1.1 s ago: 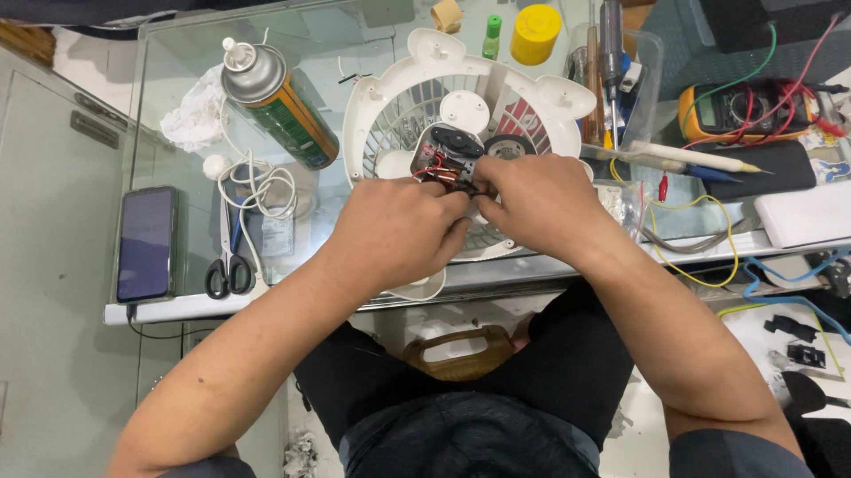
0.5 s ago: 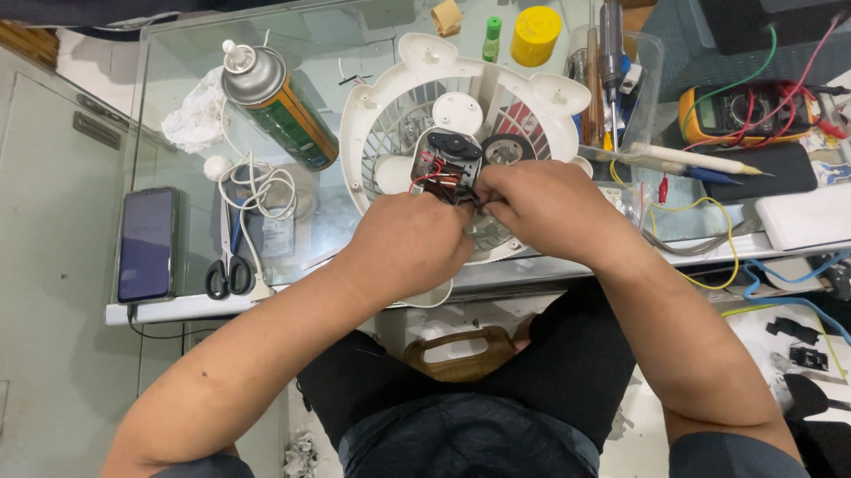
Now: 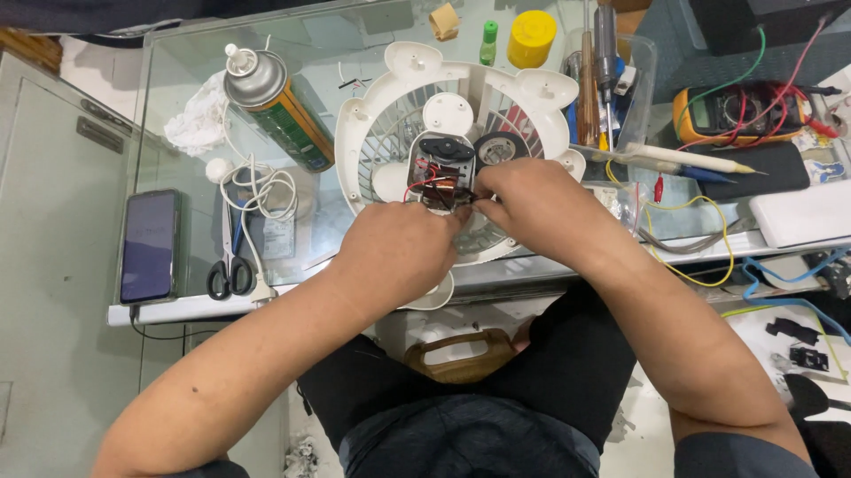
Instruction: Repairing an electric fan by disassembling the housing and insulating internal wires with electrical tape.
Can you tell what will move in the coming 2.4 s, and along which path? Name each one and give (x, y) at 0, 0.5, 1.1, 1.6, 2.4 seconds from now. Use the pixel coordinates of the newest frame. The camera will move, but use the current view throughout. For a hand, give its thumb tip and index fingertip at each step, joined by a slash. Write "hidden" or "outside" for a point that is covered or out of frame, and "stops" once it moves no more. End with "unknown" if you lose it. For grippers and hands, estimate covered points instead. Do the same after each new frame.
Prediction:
left hand: (442, 241)/(449, 234) (449, 246)/(447, 237) (424, 240)/(451, 230) (413, 241)/(443, 235) (407, 251)/(430, 239)
right hand: (485, 203)/(486, 198) (482, 210)/(483, 207) (494, 208)/(470, 210) (486, 222)/(475, 217) (466, 226)/(485, 218)

